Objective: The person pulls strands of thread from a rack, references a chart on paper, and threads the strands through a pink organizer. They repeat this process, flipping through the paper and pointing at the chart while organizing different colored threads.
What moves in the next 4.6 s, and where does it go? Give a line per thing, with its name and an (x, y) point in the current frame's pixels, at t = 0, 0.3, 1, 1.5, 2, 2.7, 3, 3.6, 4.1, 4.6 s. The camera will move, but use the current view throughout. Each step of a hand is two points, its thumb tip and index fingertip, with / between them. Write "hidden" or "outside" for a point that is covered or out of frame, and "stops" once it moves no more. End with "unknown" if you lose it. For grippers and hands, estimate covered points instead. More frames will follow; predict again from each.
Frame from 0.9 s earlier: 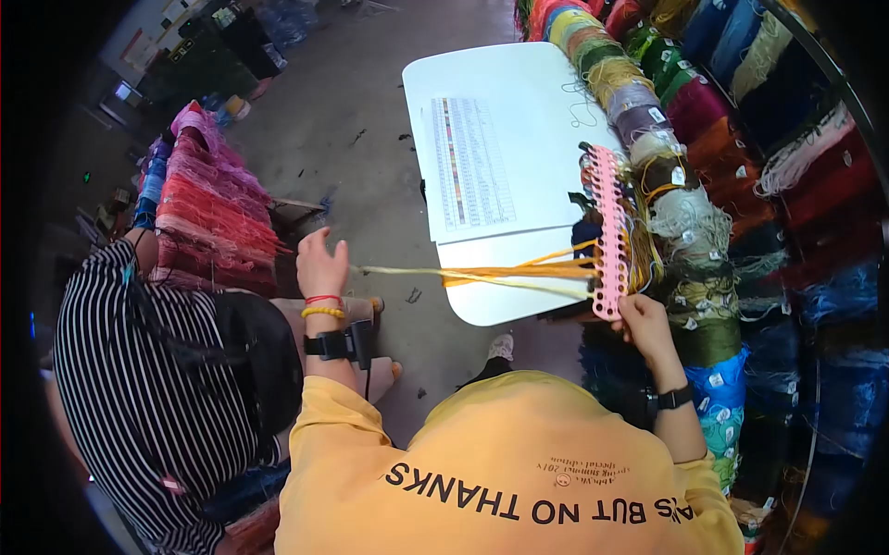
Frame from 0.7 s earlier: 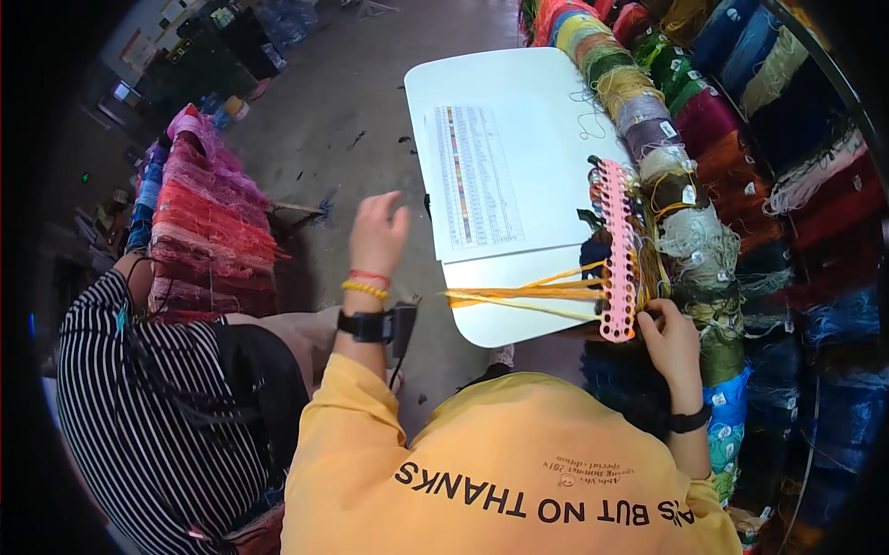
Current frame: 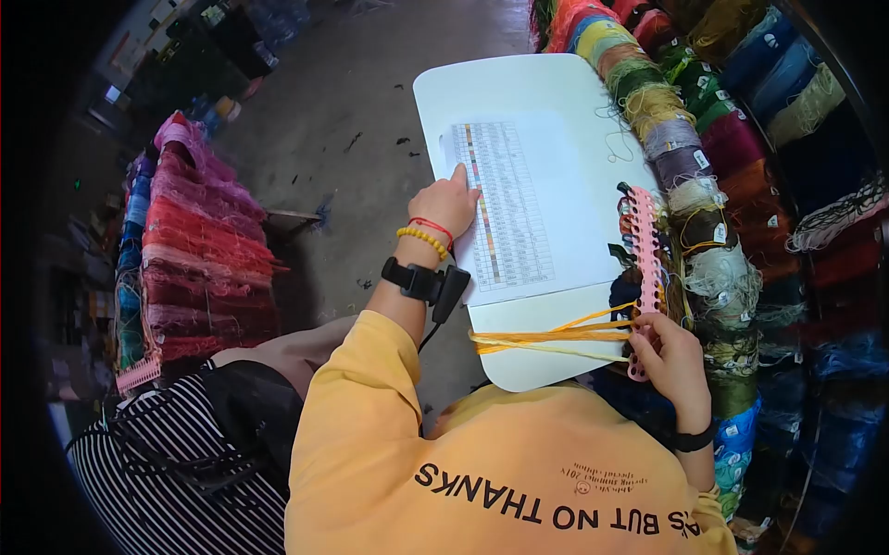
left hand: (473, 192)/(459, 174) (474, 188)/(461, 164) (474, 181)/(478, 159) stops
right hand: (637, 339)/(644, 324) (632, 321)/(635, 301) (610, 288)/(611, 264) (623, 271)/(625, 249) (639, 115)/(640, 108) (594, 24)/(607, 5) (582, 24)/(592, 8) (583, 29)/(587, 15) (585, 26)/(591, 5) (612, 11)/(615, 6)

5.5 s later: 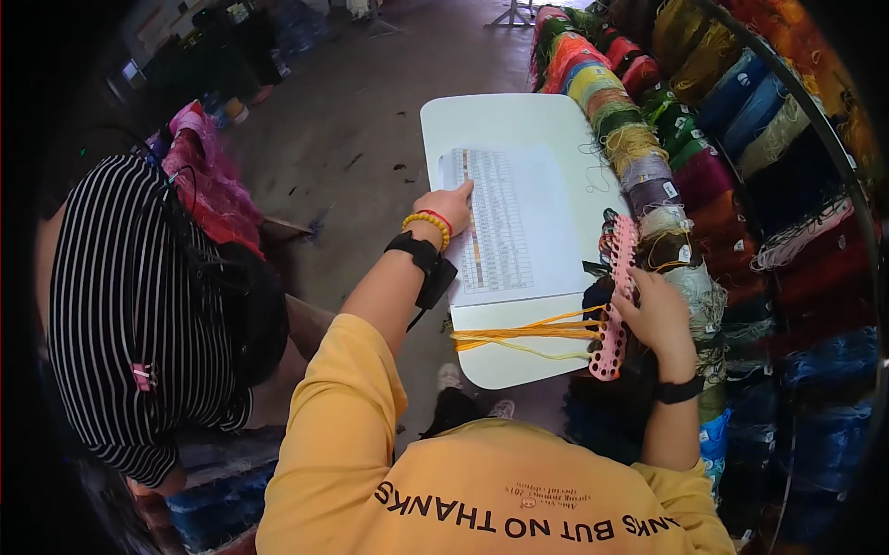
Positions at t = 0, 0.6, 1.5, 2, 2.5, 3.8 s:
pink thread organizer with threads: (620, 296) (621, 309) (591, 305) (596, 318) (625, 316) (665, 354)
white board: (520, 233) (524, 233) (518, 234) (517, 236) (546, 234) (552, 255)
left hand: (467, 201)/(468, 184) (450, 194)/(428, 178) (452, 201)/(442, 209) (453, 201)/(446, 214) (457, 205)/(453, 210) (457, 186)/(455, 184)
right hand: (618, 301)/(634, 272) (591, 317)/(621, 296) (600, 315)/(617, 304) (601, 309)/(611, 305) (586, 312)/(617, 289) (603, 295)/(602, 297)

